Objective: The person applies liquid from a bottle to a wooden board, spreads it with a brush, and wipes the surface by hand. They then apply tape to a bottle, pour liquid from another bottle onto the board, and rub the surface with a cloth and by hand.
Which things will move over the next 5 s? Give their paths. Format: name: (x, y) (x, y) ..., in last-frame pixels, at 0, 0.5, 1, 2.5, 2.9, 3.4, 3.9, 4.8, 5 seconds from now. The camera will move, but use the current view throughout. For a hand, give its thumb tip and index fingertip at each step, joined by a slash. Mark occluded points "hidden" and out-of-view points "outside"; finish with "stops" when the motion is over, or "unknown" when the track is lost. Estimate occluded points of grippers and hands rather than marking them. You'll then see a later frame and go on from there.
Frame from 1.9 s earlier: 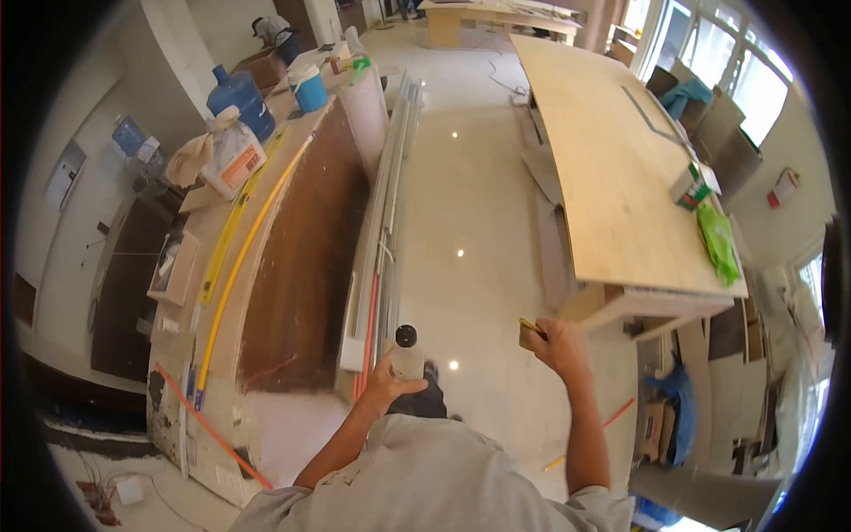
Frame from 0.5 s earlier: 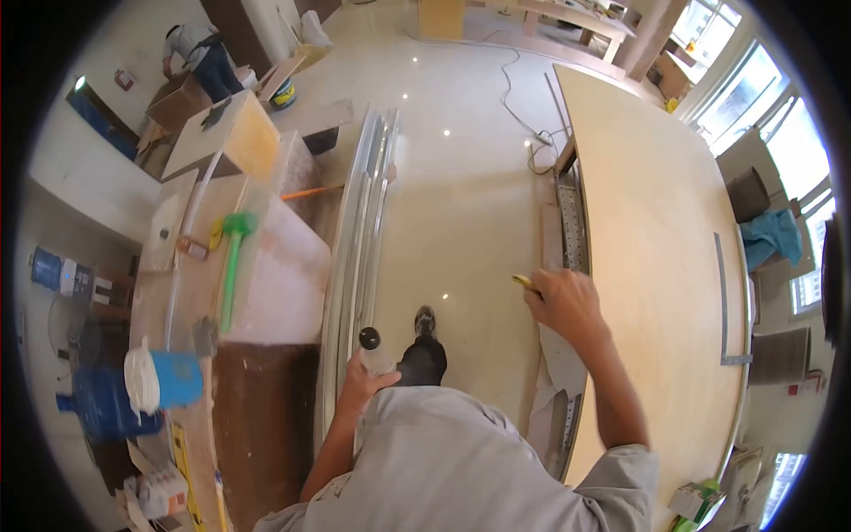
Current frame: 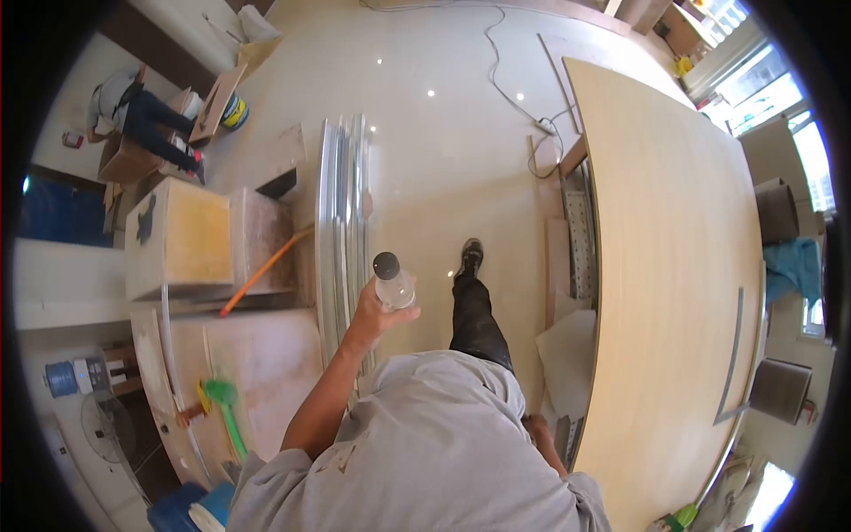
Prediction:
clear plastic bottle with black cap: (392, 283) (409, 101) outside outside hidden hidden hidden hidden hidden
folded yellowish sandpaper: (527, 241) (513, 96) hidden outside stops
left hand: (416, 310)/(407, 279) (437, 80)/(425, 71) outside outside outside outside outside (459, 156)/(463, 172) (492, 164)/(487, 181)
right hand: (518, 415)/(526, 418) (516, 78)/(517, 83) (508, 98)/(517, 110) outside outside (398, 2)/(399, 4) (370, 28)/(368, 29) (360, 126)/(363, 125) (336, 176)/(340, 170)

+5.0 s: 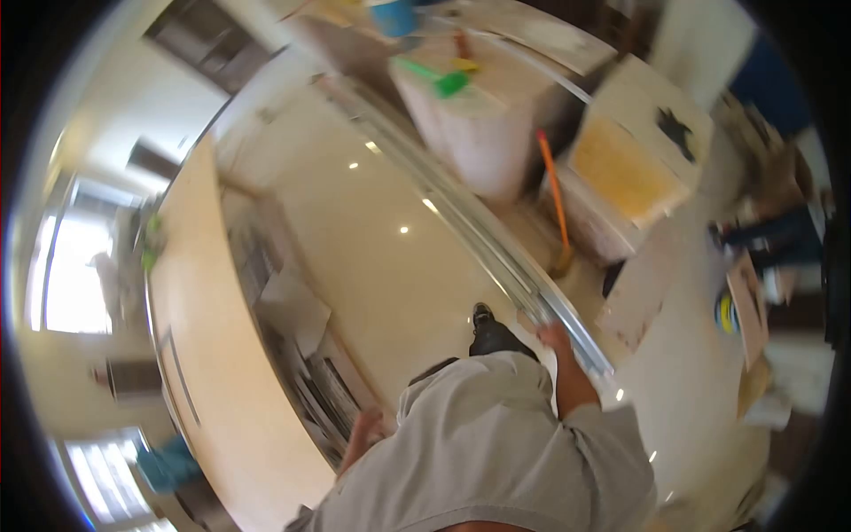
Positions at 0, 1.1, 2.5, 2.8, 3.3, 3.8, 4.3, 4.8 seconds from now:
small bottle of orange liquid: (463, 45) (458, 41) outside outside outside outside outside outside
left hand: (377, 408)/(380, 394) (351, 201)/(355, 202) (513, 392)/(518, 389) (561, 488)/(565, 478) (594, 525)/(595, 519) outside outside outside
right hand: (534, 329)/(536, 337) (451, 24)/(459, 18) outside outside outside outside unknown

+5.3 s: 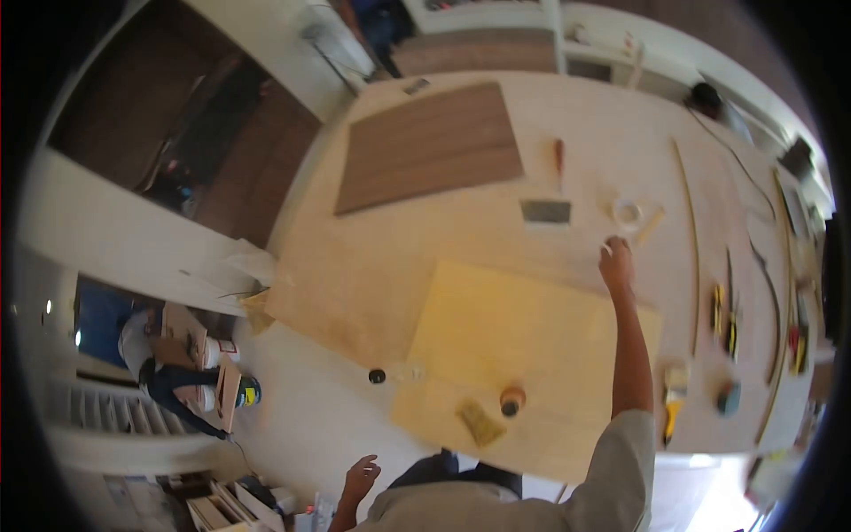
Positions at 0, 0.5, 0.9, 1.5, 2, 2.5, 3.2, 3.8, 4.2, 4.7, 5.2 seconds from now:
clear plastic bottle with black cap: (399, 375) (399, 375) (405, 369) (301, 458) (247, 462) (242, 406) (237, 382) (219, 390) (227, 379) stops
roll of masking tape: (628, 213) (625, 205) (672, 345) (415, 480) (280, 453) (280, 402) (258, 390) (234, 397) (220, 402) (224, 401) hidden
left hand: (379, 468)/(373, 454) (409, 409)/(369, 374) (424, 377)/(409, 356) (319, 486)/(327, 452) (259, 497)/(267, 449) (246, 436)/(266, 396) (237, 410)/(249, 385) (219, 410)/(227, 382) (230, 397)/(230, 370) (224, 390)/(231, 376) (226, 394)/(222, 368)
right hand: (603, 248)/(608, 243) (617, 223)/(622, 218) (675, 352)/(673, 356) (432, 509)/(435, 481) (288, 467)/(288, 455) (291, 409)/(297, 399) (258, 386)/(261, 374) (251, 388)/(258, 384) (218, 396)/(227, 400) (222, 394)/(230, 398) (220, 389)/(231, 394)

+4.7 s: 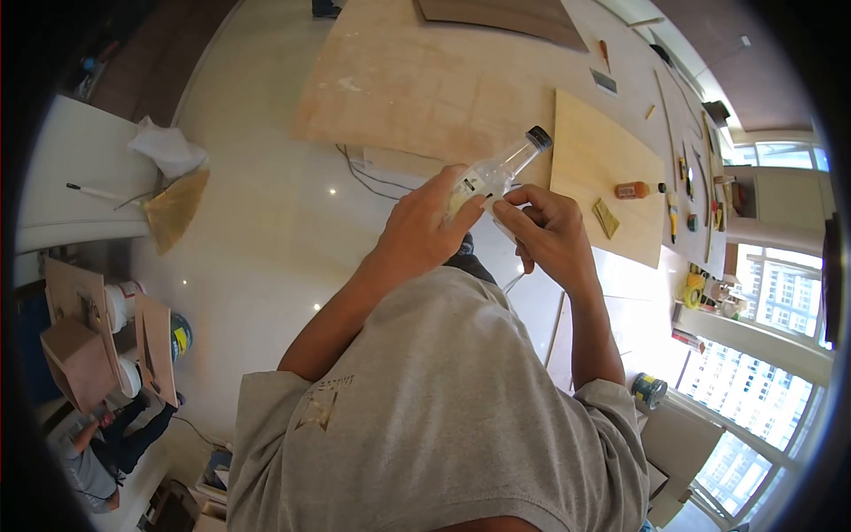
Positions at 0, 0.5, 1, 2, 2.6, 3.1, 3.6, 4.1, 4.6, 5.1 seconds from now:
clear plastic bottle with black cap: (487, 182) (478, 183) (484, 187) (489, 205) (518, 207) (526, 209) (522, 215) (530, 211) (596, 253) (657, 276)
roll of masking tape: (505, 223) hidden hidden (523, 218) (547, 231) (550, 231) hidden hidden hidden (661, 295)
left hand: (481, 204)/(470, 175) (474, 215)/(461, 157) (487, 206)/(474, 180) (483, 205)/(491, 194) (517, 215)/(511, 184) (512, 191)/(523, 188) (513, 261)/(521, 200) (522, 252)/(528, 212) (589, 297)/(595, 253) (661, 295)/(649, 263)
right hand: (503, 206)/(504, 216) (494, 197)/(498, 209) (497, 208)/(507, 213) (515, 221)/(531, 215) (543, 229)/(545, 224) (541, 229)/(545, 233) (529, 237)/(523, 246) (553, 243)/(562, 236) (606, 279)/(602, 278) (660, 297)/(653, 292)

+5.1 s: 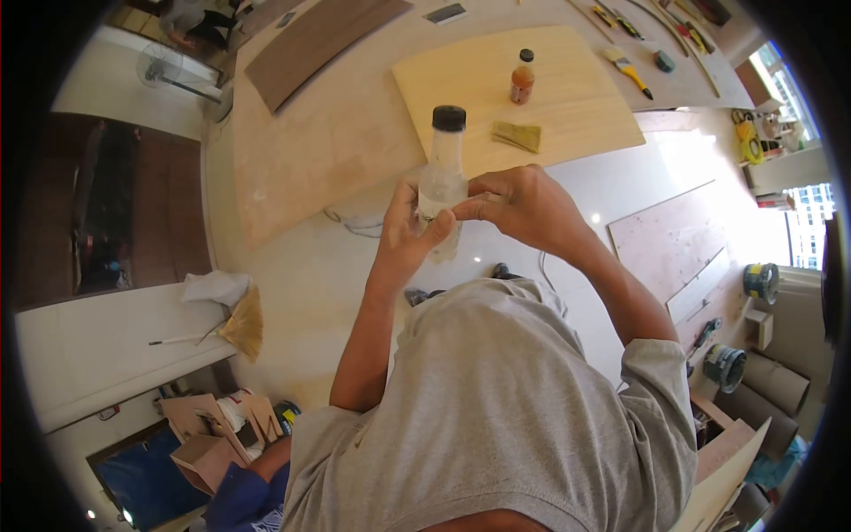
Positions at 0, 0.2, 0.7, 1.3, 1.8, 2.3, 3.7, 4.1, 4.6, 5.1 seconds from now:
clear plastic bottle with black cap: (443, 186) (448, 182) (401, 176) (392, 147) (407, 161) (421, 163) (438, 200) (445, 197) (436, 215) (417, 226)
roll of masking tape: (484, 201) (487, 200) (464, 181) (448, 186) (479, 191) (523, 224) (501, 218) (496, 221) (485, 234) (456, 206)
left hand: (450, 208)/(437, 178) (469, 212)/(457, 177) (400, 175)/(417, 164) (374, 177)/(419, 122) (377, 171)/(435, 135) (380, 175)/(456, 145) (435, 236)/(468, 184) (426, 206)/(458, 160) (451, 231)/(461, 186) (443, 233)/(443, 201)
right hand: (462, 209)/(477, 204) (464, 207)/(481, 198) (440, 195)/(457, 178) (414, 192)/(437, 176) (427, 191)/(459, 177) (435, 221)/(488, 195) (473, 222)/(490, 225) (462, 222)/(487, 228) (462, 235)/(476, 235) (449, 241)/(451, 246)

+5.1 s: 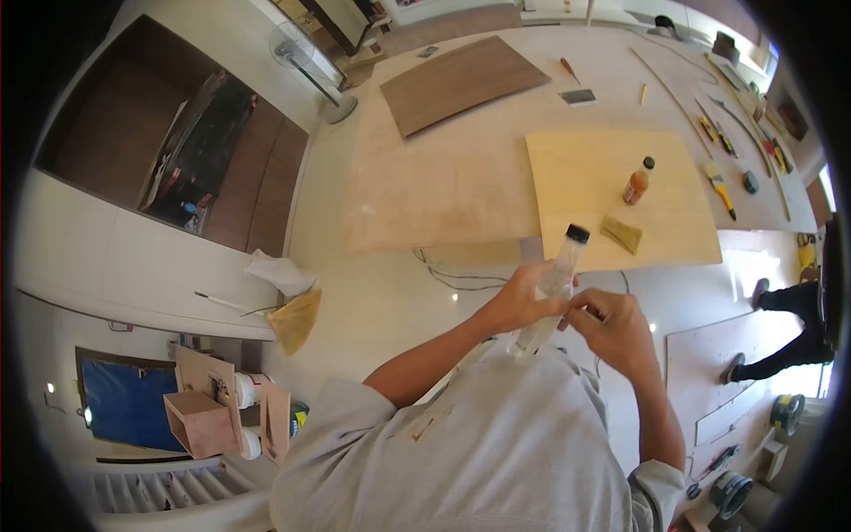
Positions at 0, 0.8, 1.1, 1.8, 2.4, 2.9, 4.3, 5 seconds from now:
clear plastic bottle with black cap: (548, 293) (456, 244) (429, 225) (393, 218) (414, 267) (447, 273) (595, 152) (615, 134)
roll of masking tape: (592, 284) (585, 235) (518, 255) (464, 245) (506, 290) (585, 375) (687, 187) (687, 187)
left hand: (568, 305)/(574, 279) (454, 224)/(464, 206) (434, 218)/(431, 187) (400, 223)/(405, 195) (430, 290)/(435, 271) (461, 285)/(458, 276) (601, 157)/(578, 144) (660, 197)/(646, 185)
right hand: (576, 313)/(573, 317) (560, 244)/(566, 232) (482, 256)/(499, 240) (410, 258)/(448, 222) (485, 273)/(494, 260) (581, 348)/(590, 353) (639, 201)/(638, 165) (654, 184)/(641, 187)

